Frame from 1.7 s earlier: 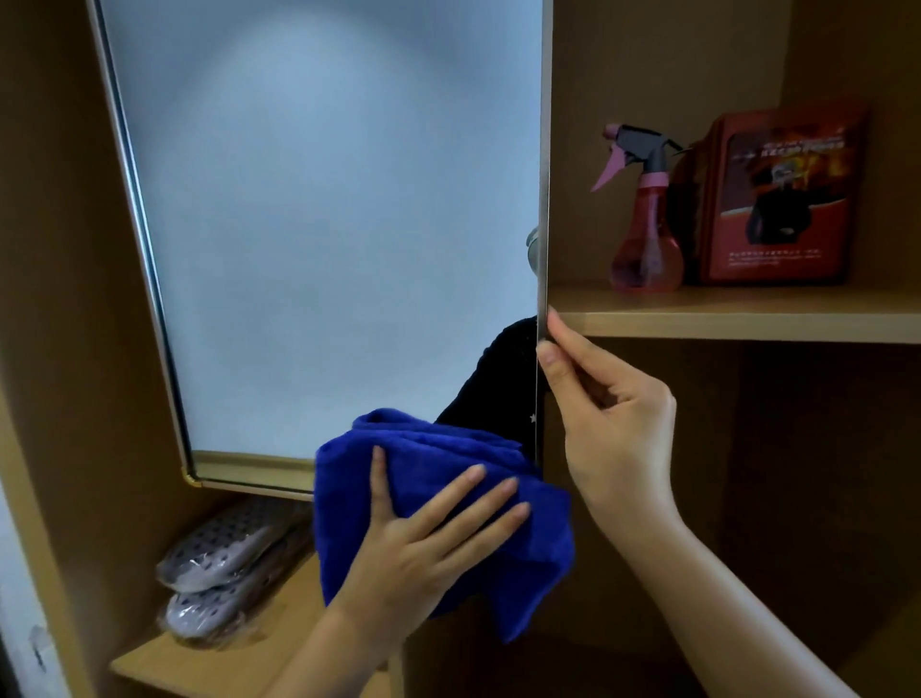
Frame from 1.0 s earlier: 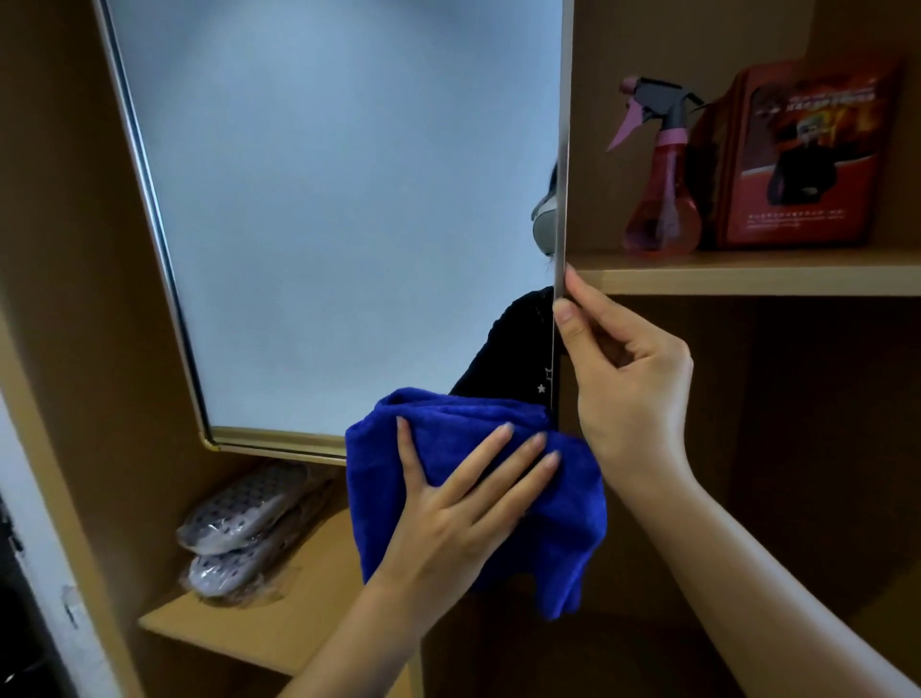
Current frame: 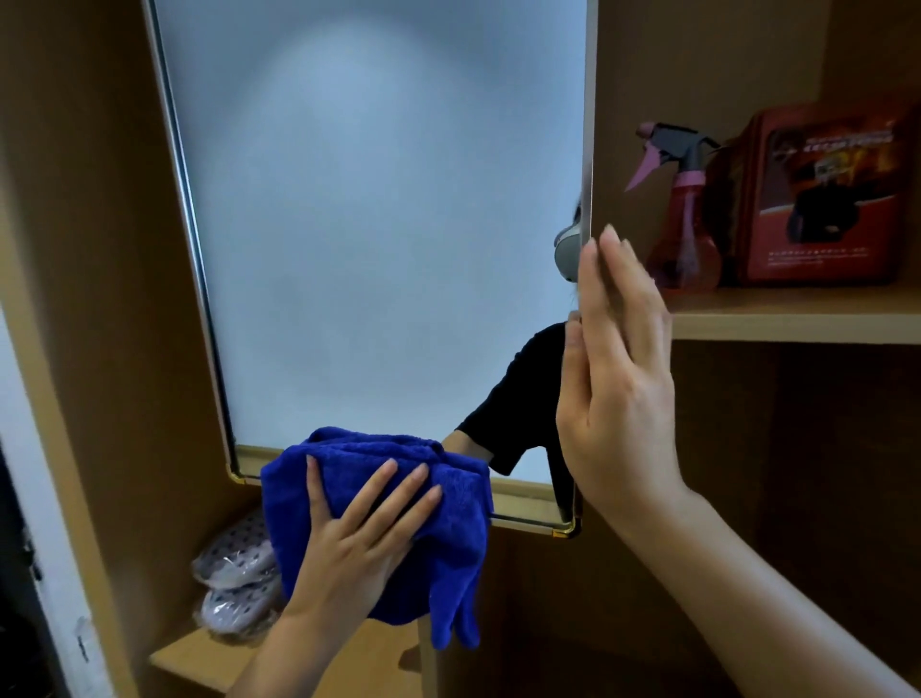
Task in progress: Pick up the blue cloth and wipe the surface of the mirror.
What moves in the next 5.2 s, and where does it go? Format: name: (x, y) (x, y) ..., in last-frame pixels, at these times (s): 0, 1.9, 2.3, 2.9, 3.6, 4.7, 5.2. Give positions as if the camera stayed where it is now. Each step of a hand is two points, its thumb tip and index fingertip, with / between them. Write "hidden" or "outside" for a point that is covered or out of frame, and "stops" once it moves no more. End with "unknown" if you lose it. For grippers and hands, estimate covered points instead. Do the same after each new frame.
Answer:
blue cloth: (377, 525) hidden (272, 422) (269, 398) (268, 356) (249, 286) (237, 183)

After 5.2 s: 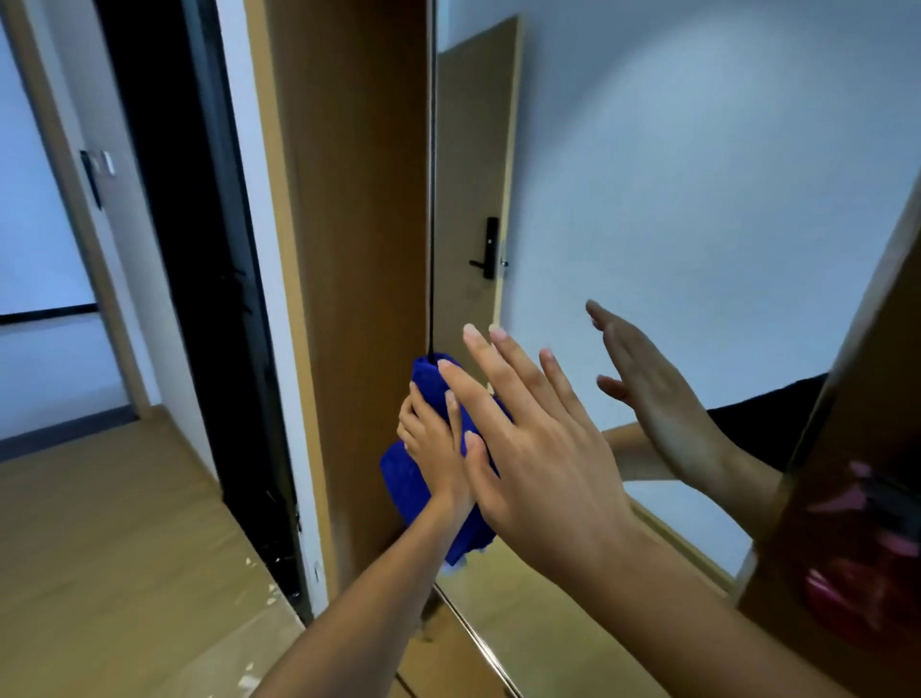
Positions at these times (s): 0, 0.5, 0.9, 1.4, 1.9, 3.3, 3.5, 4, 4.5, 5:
blue cloth: (448, 454) (453, 398) (465, 403) (442, 358) (423, 350) (422, 129) (419, 146) (426, 116) outside outside
right hand: (478, 418)/(460, 352) (523, 241)/(492, 181) (562, 156)/(551, 66) (743, 23)/outside (790, 42)/outside (783, 50)/outside (789, 53)/outside (794, 55)/outside outside outside

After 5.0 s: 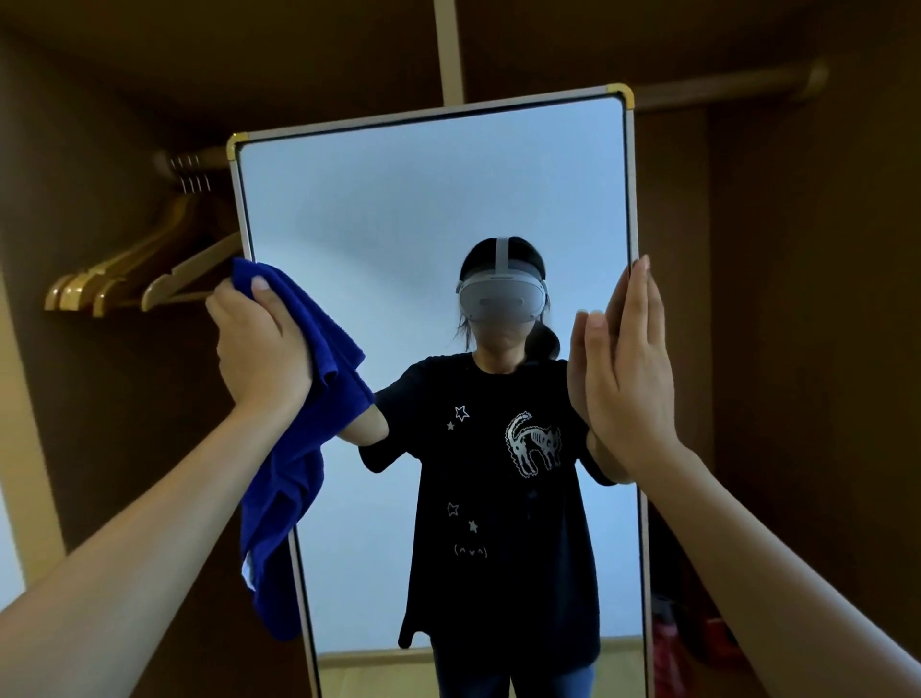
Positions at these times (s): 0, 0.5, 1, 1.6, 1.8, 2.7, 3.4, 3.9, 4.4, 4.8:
blue cloth: (299, 403) (285, 330) (287, 340) (271, 291) (262, 282) (316, 226) (320, 217) (357, 190) (474, 229) (489, 239)
left hand: (255, 276)/(250, 283) (231, 164)/(230, 179) (231, 181)/(238, 202) (215, 117)/(235, 146) (227, 91)/(238, 122) outside/(374, 27) (326, 111)/(321, 137) (428, 86)/(416, 127) (491, 99)/(470, 84) (496, 117)/(499, 86)
right hand: (596, 310)/(641, 254) (636, 294)/(642, 247) (640, 278)/(640, 226) (641, 273)/(641, 221) (632, 257)/(635, 213) (373, 144)/(390, 53) (352, 136)/(376, 101) (476, 112)/(472, 100) (575, 93)/(571, 89) (545, 105)/(557, 94)

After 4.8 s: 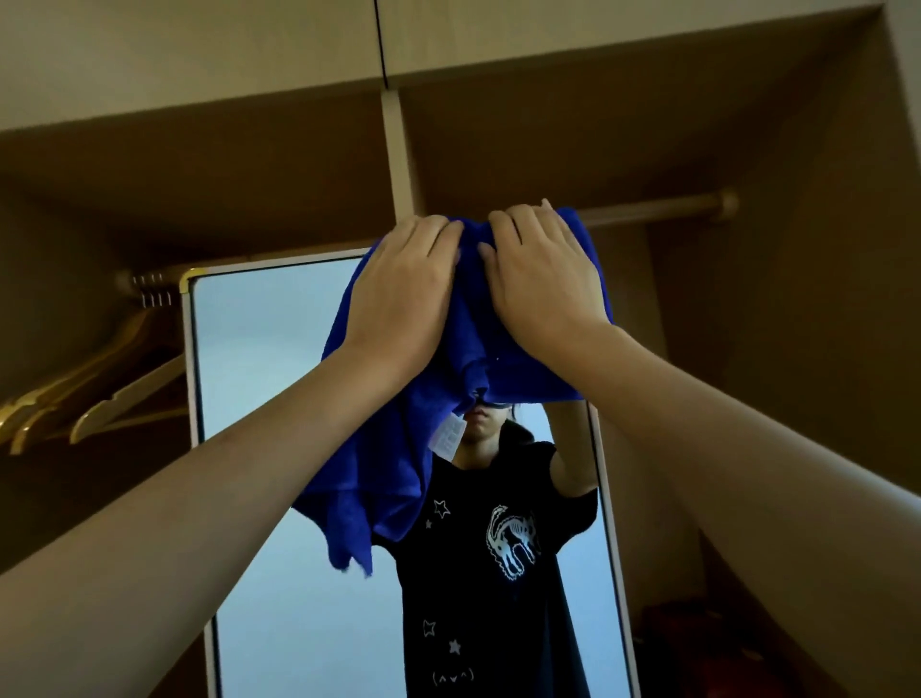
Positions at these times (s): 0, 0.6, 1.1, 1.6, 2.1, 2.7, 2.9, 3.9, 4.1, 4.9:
blue cloth: (446, 360) (483, 367) (506, 460) (518, 455) (533, 489) (555, 614) (546, 652) outside outside outside
left hand: (446, 252)/(448, 225) (526, 238)/(519, 218) (564, 386)/(561, 329) (570, 376)/(568, 317) (576, 409)/(572, 348) (593, 548)/(586, 476) (591, 597)/(590, 521) outside outside outside
right hand: (492, 241)/(503, 229) (554, 242)/(568, 213) (571, 380)/(604, 316) (576, 366)/(602, 305) (580, 397)/(603, 336) (598, 521)/(617, 458) (600, 566)/(623, 502) outside/(607, 690) outside outside

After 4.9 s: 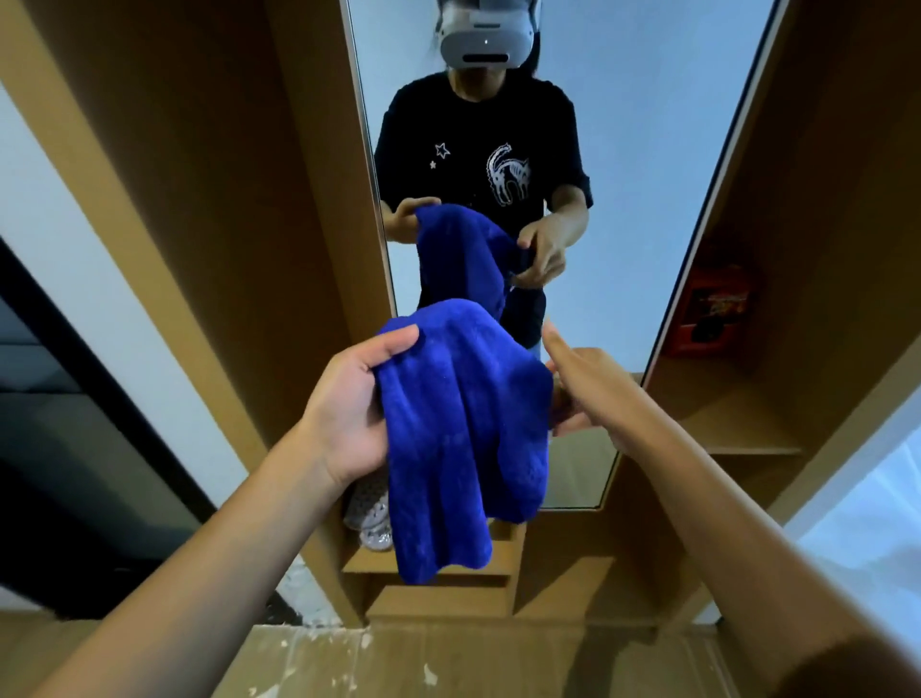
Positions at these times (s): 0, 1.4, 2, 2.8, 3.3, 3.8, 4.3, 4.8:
blue cloth: (460, 425) (483, 487) (517, 406) (579, 206) (609, 48) (607, 33) outside outside
left hand: (422, 340)/(460, 341) (450, 476)/(435, 418) (462, 382)/(447, 373) (560, 101)/(545, 69) outside outside outside outside
right hand: (542, 318)/(533, 380) (527, 484)/(512, 430) (572, 341)/(581, 309) (599, 162)/(645, 123) outside outside outside outside

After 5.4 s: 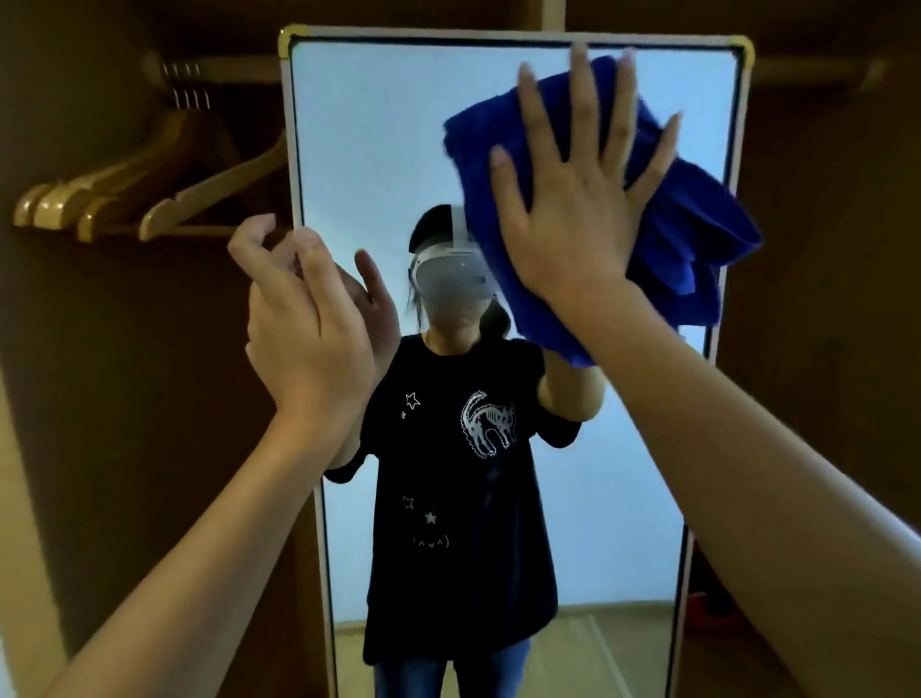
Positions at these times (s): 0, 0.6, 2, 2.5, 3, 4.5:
blue cloth: (593, 213) (558, 500) (668, 504) (677, 506) (648, 428) (421, 675)
left hand: (301, 232)/(275, 214) (332, 233)/(291, 224) (622, 490)/(646, 422) (581, 481)/(610, 419) (345, 431)/(281, 375) (353, 443)/(302, 392)
right hand: (504, 148)/(533, 65) (474, 481)/(475, 419) (653, 501)/(679, 450) (608, 470)/(658, 408) (569, 405)/(610, 333) (370, 659)/(378, 595)

